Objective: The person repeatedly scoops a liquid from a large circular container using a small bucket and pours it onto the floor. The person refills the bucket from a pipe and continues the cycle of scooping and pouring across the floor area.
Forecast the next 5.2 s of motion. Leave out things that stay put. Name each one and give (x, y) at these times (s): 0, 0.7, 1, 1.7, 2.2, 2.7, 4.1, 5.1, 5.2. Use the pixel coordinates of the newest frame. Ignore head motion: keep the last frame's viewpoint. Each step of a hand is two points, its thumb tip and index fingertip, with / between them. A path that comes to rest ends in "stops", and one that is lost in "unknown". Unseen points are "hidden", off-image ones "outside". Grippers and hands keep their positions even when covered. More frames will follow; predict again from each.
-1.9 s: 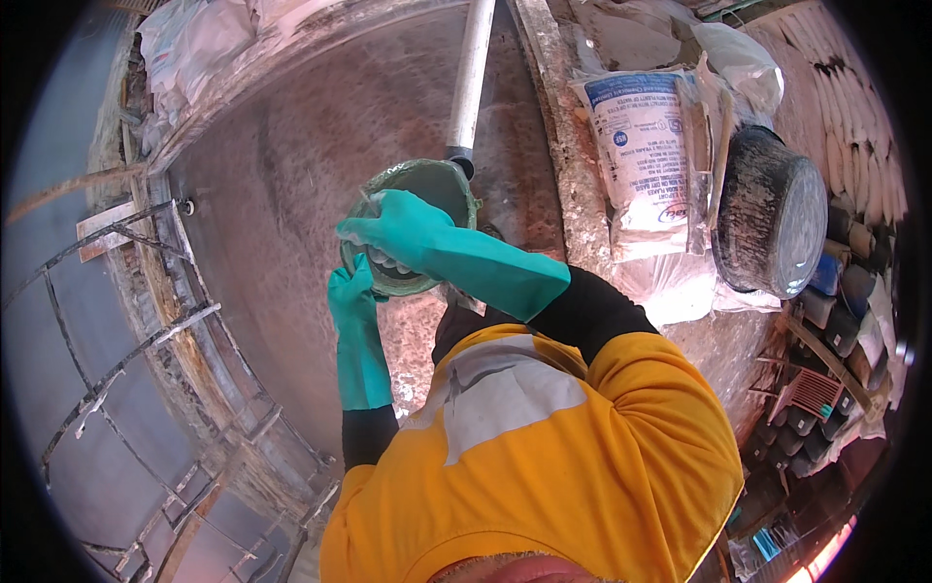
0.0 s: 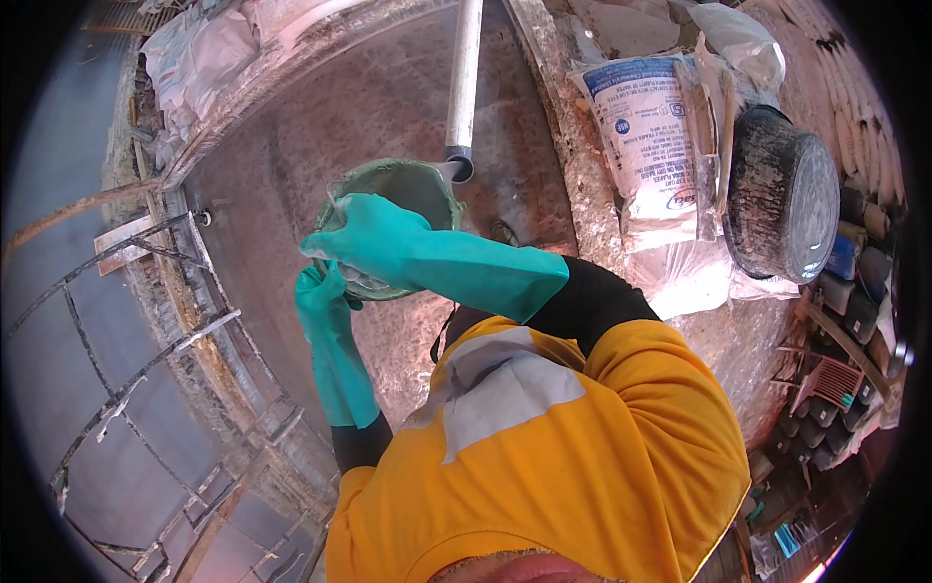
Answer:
small green bucket with wire handle: (390, 226) (386, 219) (387, 215) (393, 202) (404, 194) (412, 186) (334, 291) (360, 349) (361, 332)
left hand: (336, 268)/(335, 271) (329, 252)/(330, 259) (332, 243)/(330, 255) (339, 230)/(336, 239) (352, 222)/(347, 228) (377, 215)/(367, 218) (351, 297)/(319, 308) (425, 452)/(424, 448) (451, 454)/(457, 448)
right hand: (314, 253)/(346, 248) (312, 250)/(343, 242) (319, 240)/(343, 232) (337, 226)/(352, 226) (358, 218)/(374, 218) (381, 220)/(401, 220) (315, 259)/(336, 270) (313, 338)/(322, 329) (319, 326)/(331, 320)

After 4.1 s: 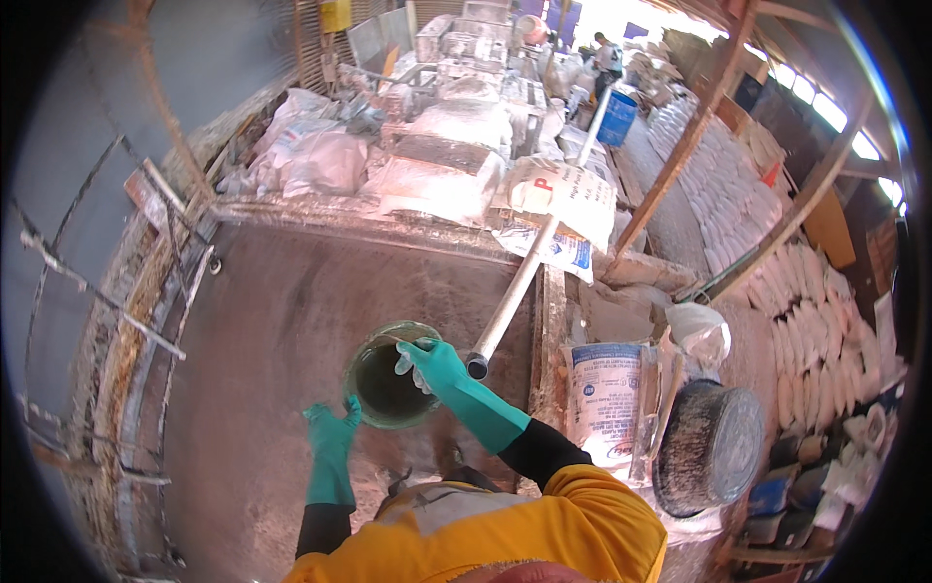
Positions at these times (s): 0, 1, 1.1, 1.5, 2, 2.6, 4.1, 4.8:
small green bucket with wire handle: (395, 375) (320, 456) (326, 446) (337, 434) (351, 418) (427, 463) (350, 488) (268, 419)
left hand: (356, 406)/(315, 400) outside outside outside outside outside outside (168, 500)/(181, 509)
right hand: (404, 345)/(406, 363) (295, 415)/(304, 416) (301, 413)/(312, 417) (327, 412)/(339, 417) (343, 405)/(353, 412) (443, 430)/(445, 437) (343, 461)/(349, 465) (267, 396)/(276, 407)

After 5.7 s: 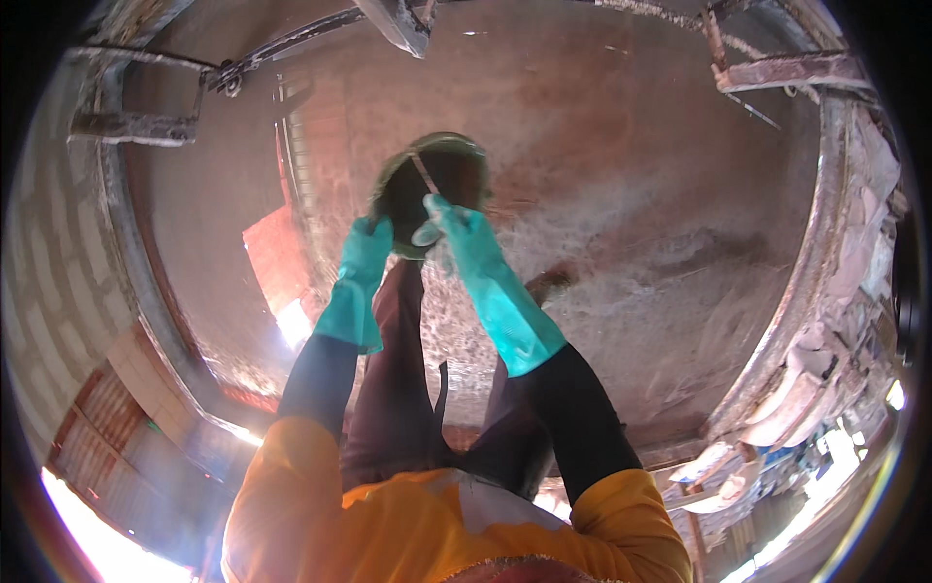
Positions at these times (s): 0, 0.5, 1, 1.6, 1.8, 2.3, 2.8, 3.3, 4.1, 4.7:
small green bucket with wire handle: (428, 192) (381, 145) (536, 122) (664, 199) (642, 214) (458, 167) (385, 132) (496, 128) (709, 298) (578, 454)
left hand: (385, 223)/(381, 225) (378, 159)/(370, 167) (526, 140)/(501, 139) (461, 184)/(440, 178) (459, 198)/(460, 200) (433, 196)/(431, 203) (382, 144)/(381, 149) (534, 126)/(522, 127) (405, 213)/(403, 199) (498, 260)/(464, 221)
right hand: (435, 198)/(428, 234) (410, 138)/(402, 155) (609, 132)/(601, 127) (683, 192)/(674, 203) (672, 205)/(662, 218) (447, 188)/(459, 212) (402, 140)/(408, 155) (585, 130)/(577, 128) (732, 312)/(721, 314) (593, 476)/(590, 467)

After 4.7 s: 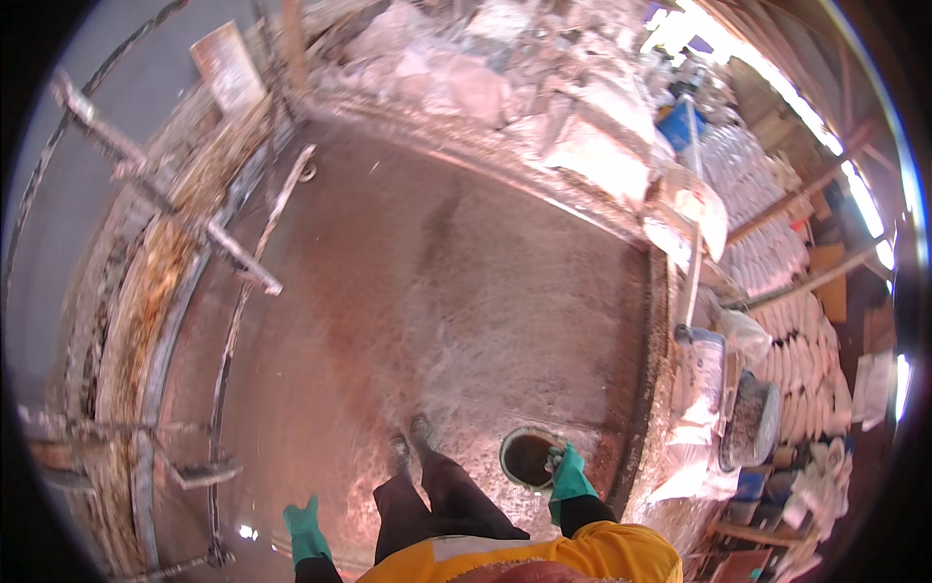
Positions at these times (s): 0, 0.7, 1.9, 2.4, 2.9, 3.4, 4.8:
small green bucket with wire handle: (533, 458) (533, 551) (546, 547) (535, 547) (609, 530) (688, 442) (691, 356)
left hand: (314, 497)/(297, 502) (309, 384)/(307, 390) (475, 327)/(465, 332) (486, 327)/(474, 332) (549, 354)/(537, 355) (653, 316)/(649, 331) (640, 377)/(637, 389)
right hand: (569, 441)/(557, 444) (573, 578)/(569, 570) outside (545, 582)/(545, 581) (629, 549)/(624, 545) (718, 452)/(713, 449) (736, 344)/(723, 355)

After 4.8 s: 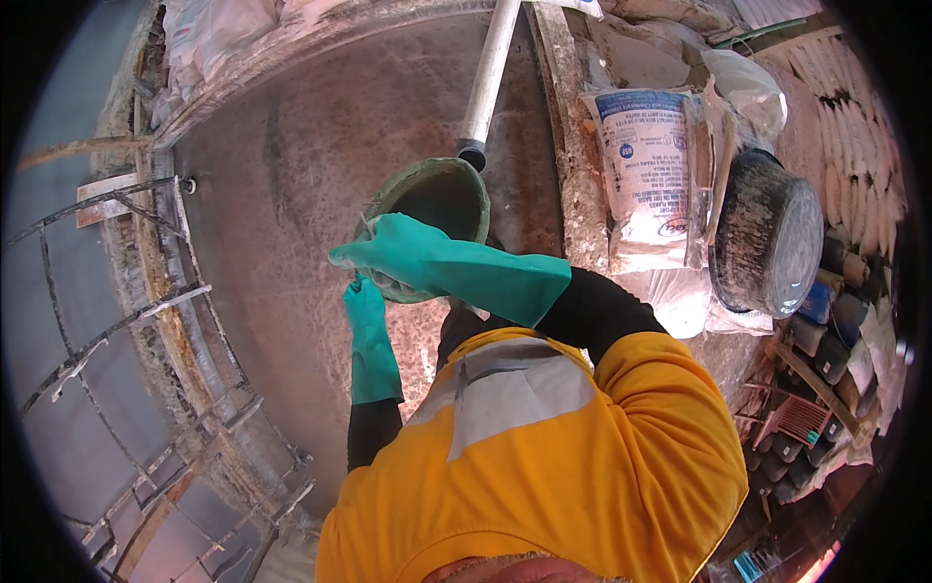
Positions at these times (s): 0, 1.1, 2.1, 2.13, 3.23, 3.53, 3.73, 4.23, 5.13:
small green bucket with wire handle: (422, 227) (421, 215) (417, 213) (417, 212) (415, 207) (412, 206) (412, 205) (410, 199) (418, 183)
left hand: (365, 275)/(372, 288) (353, 259)/(356, 271) (340, 260)/(334, 267) (340, 260)/(334, 266) (332, 252)/(329, 255) (326, 248)/(325, 250) (326, 243)/(326, 246) (321, 238)/(324, 242) (331, 213)/(332, 218)
right hand: (348, 265)/(376, 267) (359, 218)/(380, 235) (344, 212)/(369, 237) (344, 212)/(369, 236) (341, 208)/(372, 232) (339, 209)/(367, 232) (339, 206)/(364, 234) (347, 203)/(374, 235) (364, 191)/(384, 222)

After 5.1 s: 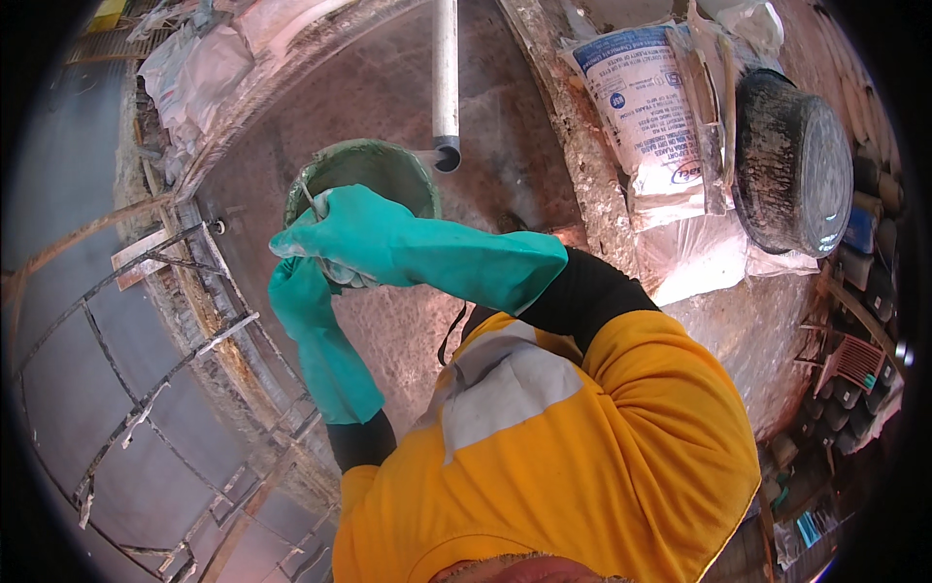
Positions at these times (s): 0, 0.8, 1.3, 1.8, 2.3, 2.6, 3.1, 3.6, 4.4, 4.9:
small green bucket with wire handle: (363, 210) (360, 198) (373, 178) (386, 191) (335, 266) (328, 329) (351, 360) (337, 338) (318, 309) (354, 339)
left hand: (306, 251)/(311, 253) (301, 226)/(305, 228) (328, 213)/(331, 215) (349, 217)/(361, 228) (337, 294)/(325, 301) (349, 337)/(338, 336) (419, 448)/(426, 436) (382, 506)/(380, 496) (383, 492)/(377, 489) (493, 438)/(501, 433)
right hand: (288, 251)/(318, 266) (293, 242)/(313, 245) (323, 219)/(337, 225) (377, 191)/(374, 193) (302, 273)/(327, 281) (300, 309)/(319, 316) (300, 346)/(314, 343) (295, 318)/(305, 317) (303, 289)/(304, 287) (320, 331)/(326, 330)

